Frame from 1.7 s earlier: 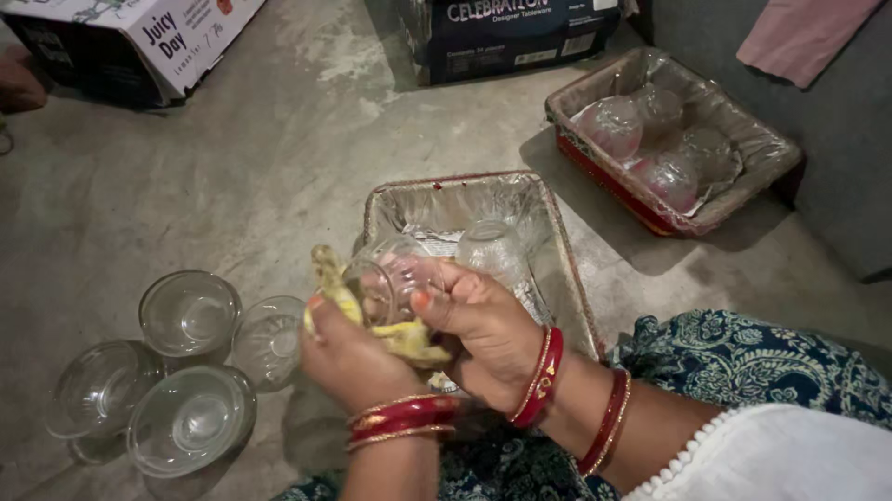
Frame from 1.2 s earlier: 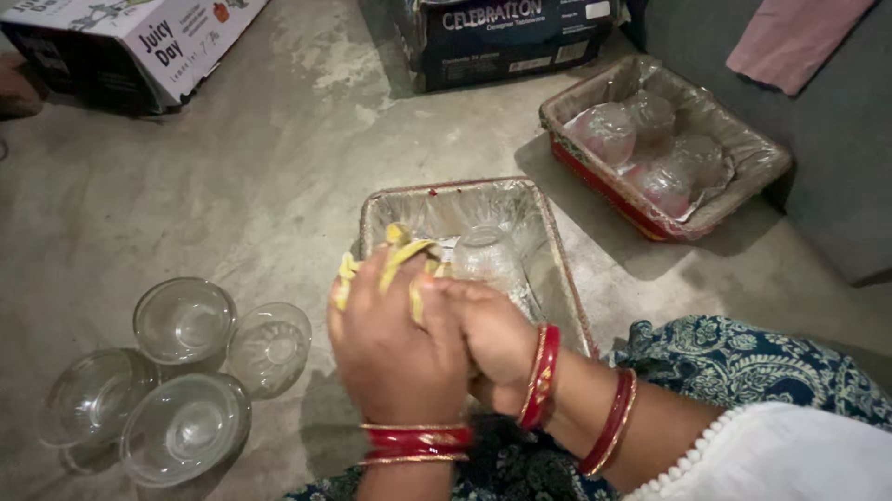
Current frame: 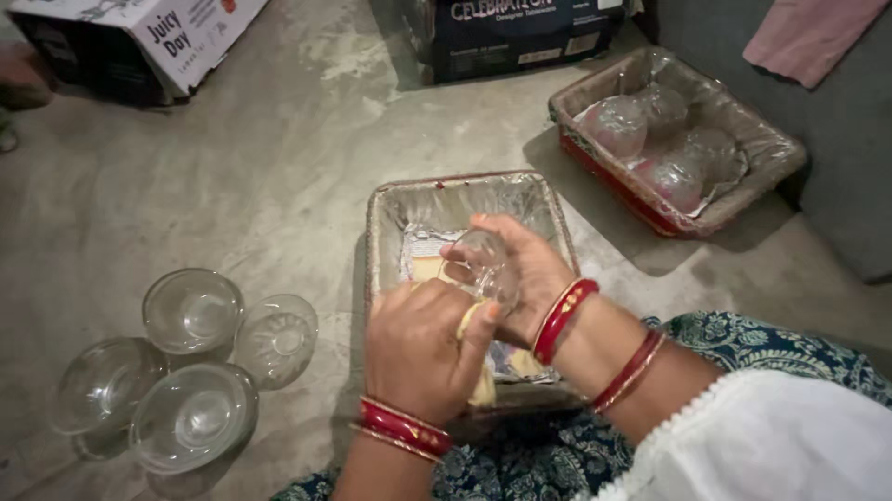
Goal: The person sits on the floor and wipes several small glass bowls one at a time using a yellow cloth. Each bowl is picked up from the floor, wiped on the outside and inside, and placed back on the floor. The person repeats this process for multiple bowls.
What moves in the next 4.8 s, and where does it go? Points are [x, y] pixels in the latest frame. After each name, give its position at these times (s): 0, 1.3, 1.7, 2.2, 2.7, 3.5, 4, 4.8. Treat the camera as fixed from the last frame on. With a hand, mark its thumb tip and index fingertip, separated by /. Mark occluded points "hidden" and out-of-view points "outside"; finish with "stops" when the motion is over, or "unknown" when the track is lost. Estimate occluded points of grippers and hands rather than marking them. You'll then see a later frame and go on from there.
yellow cloth: [477, 355] [501, 314] [452, 322] [460, 354] [456, 299] stops
small ribbed glass bowl: [481, 274] [488, 290] [453, 289] [448, 264] [282, 312] [285, 322] [279, 328] [280, 334]
left hand: [486, 297]/[467, 312] [496, 285]/[469, 254] [441, 298]/[409, 296] [403, 285]/[390, 283] [291, 347]/[258, 341] [310, 342]/[251, 353] [309, 325]/[251, 341] [466, 318]/[407, 273]
right hand: [476, 212]/[451, 246] [474, 238]/[446, 253] [439, 278]/[432, 255] [478, 227]/[451, 218] [345, 358]/[300, 277] [337, 362]/[310, 301] [341, 363]/[309, 316] [496, 265]/[473, 226]

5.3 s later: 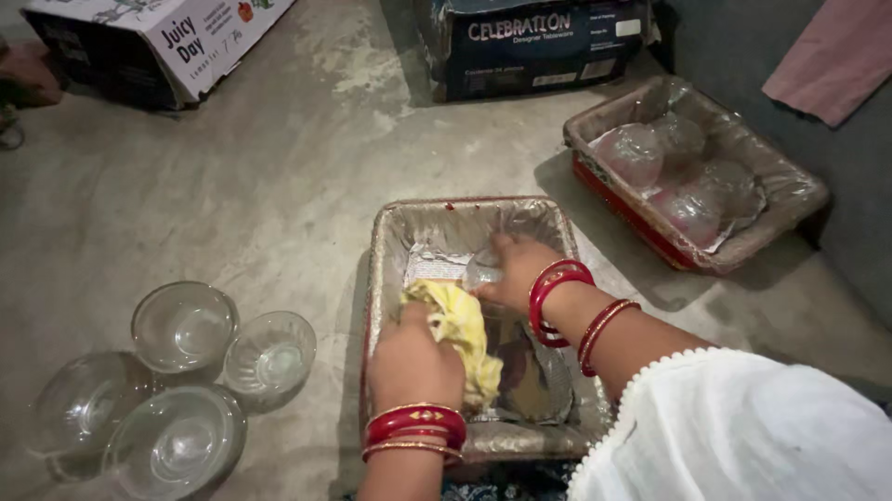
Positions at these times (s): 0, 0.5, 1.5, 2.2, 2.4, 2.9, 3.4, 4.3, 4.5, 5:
yellow cloth: [457, 331] [461, 308] [440, 322] [442, 311] [441, 335] [478, 345] [350, 312] [431, 303] [436, 301] [321, 320]
small ribbed glass bowl: [495, 271] [483, 296] [464, 336] [460, 337] [448, 338] [453, 317] [459, 344] [441, 332] [450, 335] [406, 329]
left hand: [437, 341]/[421, 317] [463, 327]/[445, 287] [445, 339]/[434, 331] [449, 337]/[437, 312] [453, 337]/[433, 338] [500, 380]/[467, 356] [383, 319]/[362, 303] [445, 323]/[411, 296] [432, 324]/[405, 299] [346, 333]/[348, 330]
right hand: [483, 294]/[500, 239] [486, 261]/[456, 281] [461, 300]/[433, 320] [459, 285]/[435, 291] [434, 318]/[414, 299] [463, 271]/[427, 302] [462, 276]/[449, 291] [440, 369]/[422, 366] [440, 386]/[409, 371] [419, 369]/[397, 317]

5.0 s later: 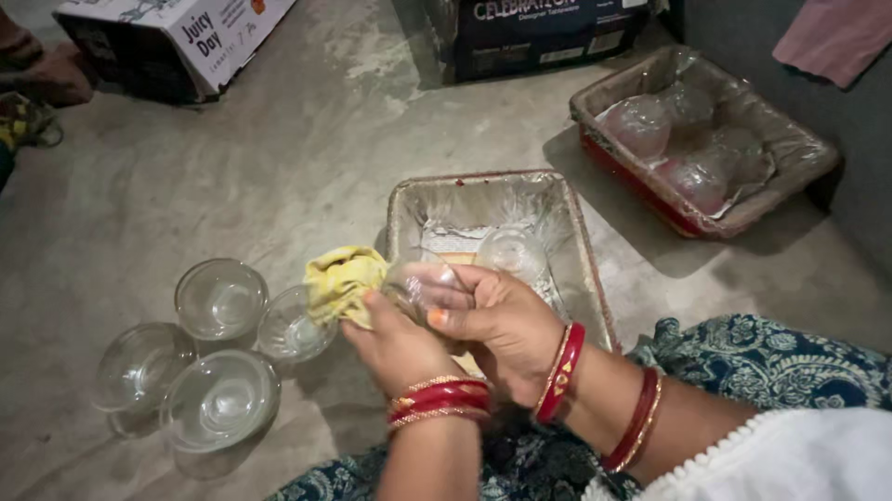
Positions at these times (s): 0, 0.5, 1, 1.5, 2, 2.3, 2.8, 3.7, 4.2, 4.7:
yellow cloth: [344, 284] [418, 257] [406, 283] [478, 268] [481, 270] [424, 271] [456, 287] [501, 263] [393, 269] [417, 310]
small ribbed glass bowl: [421, 288] [435, 290] [444, 293] [486, 276] [486, 281] [457, 292] [462, 286] [471, 274] [471, 273] [415, 293]
left hand: [367, 293]/[368, 293] [421, 282]/[419, 275] [370, 268]/[400, 263] [481, 269]/[478, 282] [503, 290]/[493, 277] [468, 298]/[451, 288] [482, 266]/[465, 272] [531, 324]/[513, 289] [412, 263]/[394, 235] [353, 261]/[394, 250]
right hand: [434, 320]/[412, 278] [446, 295]/[419, 294] [476, 254]/[455, 255] [489, 224]/[450, 252] [474, 229]/[433, 257] [455, 255]/[429, 256] [481, 262]/[452, 268] [494, 212]/[438, 233] [492, 216]/[478, 238] [448, 293]/[434, 299]

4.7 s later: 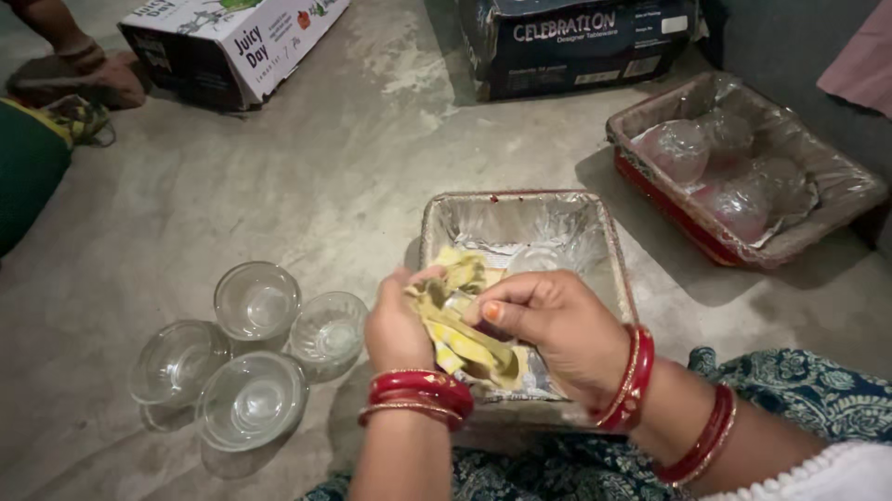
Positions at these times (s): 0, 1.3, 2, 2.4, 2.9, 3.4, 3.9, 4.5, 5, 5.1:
yellow cloth: [460, 323] [509, 327] [509, 327] [509, 327] [509, 327] [509, 327] [500, 289] [532, 335] [567, 369] [618, 404]
small ribbed glass bowl: [457, 306] [339, 321] [331, 326] [328, 320] [329, 325] stops
small ribbed glass bowl: [541, 267] [541, 267] [541, 267] [541, 267] [538, 268] [535, 269] [533, 270] [532, 283] [546, 329] [541, 330]
left hand: [397, 271]/[436, 262] [356, 320]/[347, 309] [355, 341]/[357, 331] [354, 337]/[355, 339] [392, 301]/[380, 276] [526, 384]/[499, 309] [506, 344]/[489, 327] [486, 343]/[480, 311] [511, 345]/[512, 292] [543, 357]/[539, 328]
right hand: [491, 308]/[476, 313] [417, 387]/[370, 309] [414, 404]/[371, 336] [411, 403]/[378, 347] [491, 304]/[471, 266] [532, 306]/[518, 239] [519, 303]/[527, 243] [528, 305]/[529, 247] [534, 285]/[499, 301] [537, 277]/[502, 311]

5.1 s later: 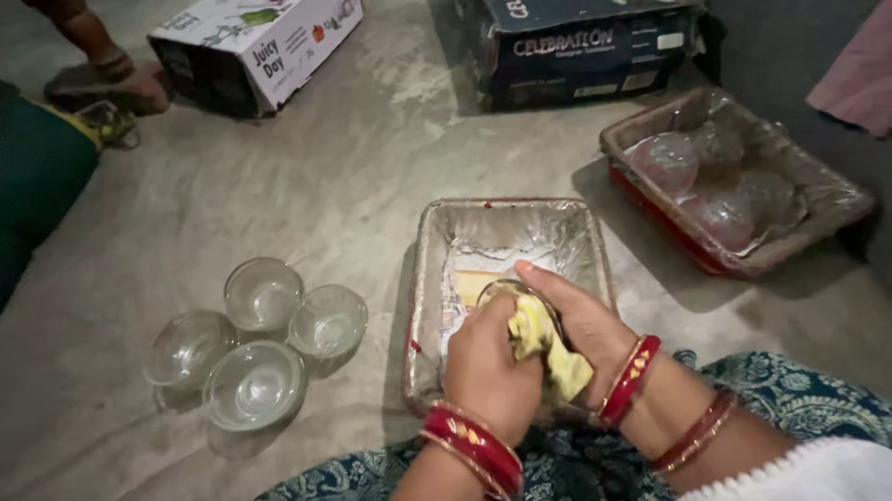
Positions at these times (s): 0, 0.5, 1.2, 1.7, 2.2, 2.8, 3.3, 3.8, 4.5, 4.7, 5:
yellow cloth: [544, 341] [477, 291] [466, 280] [472, 245] [488, 277] [474, 285] [479, 263] [489, 305] [471, 244] [417, 237] [443, 228]
small ribbed glass bowl: [519, 315] [493, 295] [514, 294] [510, 298] [504, 303] [501, 306] [518, 313] [500, 309] [533, 245] [522, 247] [499, 279]
left hand: [524, 344]/[521, 316] [485, 298]/[478, 304] [521, 297]/[504, 294] [496, 274]/[494, 270] [467, 276]/[494, 267] [509, 308]/[484, 288] [512, 313]/[502, 274] [504, 285]/[504, 286] [511, 298]/[504, 254] [454, 264]/[425, 234] [518, 281]/[506, 250]
right hand: [520, 270]/[488, 300] [494, 273]/[472, 267] [508, 267]/[484, 284] [513, 253]/[467, 262] [498, 258]/[466, 270] [501, 271]/[478, 277] [520, 256]/[483, 266] [510, 269]/[472, 271] [557, 185]/[513, 215] [552, 193]/[547, 212] [504, 278]/[487, 270]

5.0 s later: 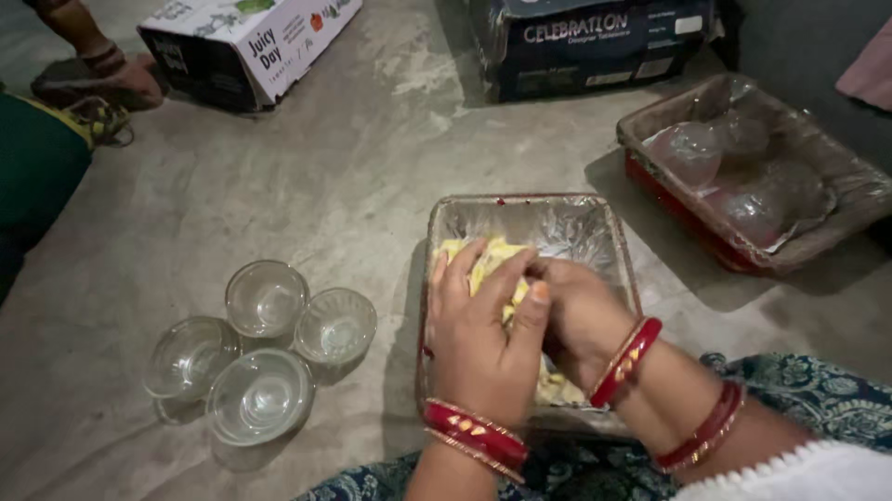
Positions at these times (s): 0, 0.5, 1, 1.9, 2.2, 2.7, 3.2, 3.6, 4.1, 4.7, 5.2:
yellow cloth: [491, 269] [452, 333] [479, 367] [459, 316] [490, 273] [506, 221] [504, 234] [436, 320] [456, 297] [484, 277] [517, 273]
small ribbed glass bowl: [513, 285] [455, 315] [466, 322] [474, 307] [504, 279] [494, 287] [484, 295] [475, 302] [513, 296] [518, 296] [528, 299]
left hand: [540, 291]/[524, 256] [420, 257]/[439, 275] [446, 274]/[459, 279] [431, 253]/[457, 277] [479, 236]/[487, 256] [508, 219]/[520, 221] [532, 244]/[511, 205] [403, 267]/[437, 261] [437, 265]/[418, 252] [525, 306]/[488, 283] [546, 288]/[520, 254]
right hand: [518, 283]/[499, 274] [485, 365]/[452, 328] [493, 373]/[458, 356] [485, 341]/[452, 323] [505, 274]/[503, 291] [534, 237]/[512, 252] [523, 245]/[494, 226] [505, 275]/[466, 275] [533, 251]/[496, 273] [537, 235]/[491, 276] [531, 253]/[485, 270]

